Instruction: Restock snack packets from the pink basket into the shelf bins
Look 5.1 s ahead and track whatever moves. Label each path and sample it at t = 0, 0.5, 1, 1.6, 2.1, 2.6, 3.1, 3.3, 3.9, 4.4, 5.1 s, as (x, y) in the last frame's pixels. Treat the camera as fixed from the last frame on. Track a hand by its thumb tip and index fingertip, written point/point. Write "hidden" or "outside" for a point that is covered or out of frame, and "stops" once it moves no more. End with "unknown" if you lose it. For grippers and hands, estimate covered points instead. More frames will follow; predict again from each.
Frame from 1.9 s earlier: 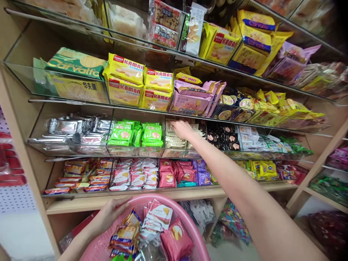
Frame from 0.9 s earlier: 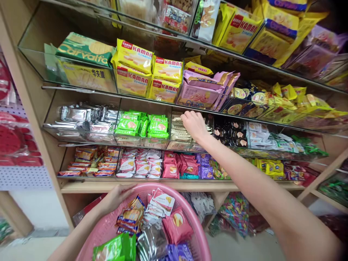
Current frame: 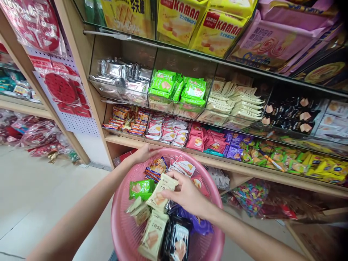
pink plastic basket: (167, 212) (167, 212) (167, 210) (164, 199) (165, 183) (168, 175) (168, 175) (169, 174) (166, 180) (165, 198) (163, 210)
cream snack packet: (162, 193) (154, 233) (155, 234) (162, 220) hidden hidden hidden hidden hidden (161, 224) hidden
cream snack packet: hidden hidden hidden hidden hidden hidden hidden hidden (228, 80) (210, 152) (158, 230)
right hand: (162, 194)/(163, 183) (157, 228)/(153, 216) (156, 226)/(158, 219) (156, 218)/(158, 204) (223, 103)/(220, 103) (222, 80)/(214, 76) (217, 84)/(213, 76) (216, 84)/(213, 81) (230, 82)/(227, 80) (213, 151)/(210, 145) (160, 229)/(158, 214)

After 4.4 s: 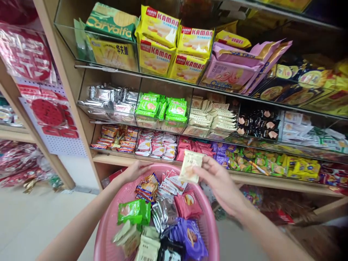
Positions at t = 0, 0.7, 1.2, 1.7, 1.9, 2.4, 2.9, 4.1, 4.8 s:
pink plastic basket: (157, 220) (155, 235) (156, 234) (156, 235) (156, 235) (154, 225) (155, 202) (163, 180) (162, 181)
cream snack packet: (191, 167) (147, 260) outside outside outside (142, 259) stops
right hand: (195, 166)/(193, 159) (150, 258)/(147, 240) outside/(138, 257) outside/(142, 256) outside/(142, 248) (157, 225)/(156, 203) (211, 122)/(212, 118) (191, 94)/(191, 90) (190, 93)/(190, 92)

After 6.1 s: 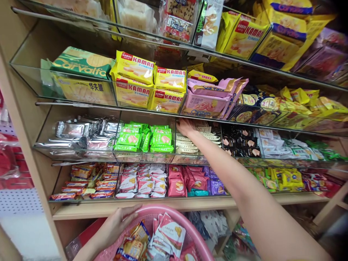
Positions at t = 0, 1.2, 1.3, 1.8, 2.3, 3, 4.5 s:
pink plastic basket: (152, 239) outside outside outside outside outside outside
cream snack packet: hidden (198, 185) (185, 213) outside outside outside outside
right hand: (174, 121)/(177, 118) (213, 180)/(190, 174) (201, 203)/(176, 209) outside outside outside outside

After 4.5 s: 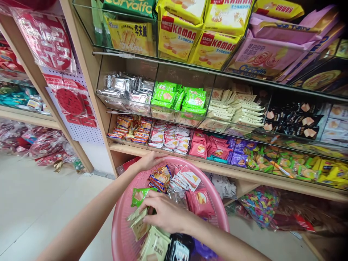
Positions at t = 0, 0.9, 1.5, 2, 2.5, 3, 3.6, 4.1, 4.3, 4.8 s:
pink plastic basket: (170, 216) (167, 198) (168, 187) (169, 182) (169, 181) (171, 181) (170, 184) (168, 197) (167, 206) (168, 213)
cream snack packet: hidden hidden hidden hidden hidden hidden (222, 90) (207, 140) (176, 167) (136, 224)
right hand: (144, 223)/(140, 215) (135, 223)/(138, 215) (197, 136)/(193, 138) (223, 90)/(214, 85) (216, 90)/(211, 84) (216, 91)/(213, 90) (227, 94)/(227, 91) (212, 141)/(206, 137) (182, 166)/(175, 159) (139, 240)/(140, 215)

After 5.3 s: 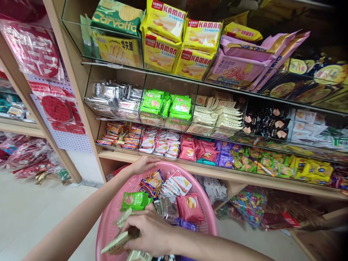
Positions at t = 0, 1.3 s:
right hand: (120, 254)/(124, 236) (121, 239)/(125, 231)

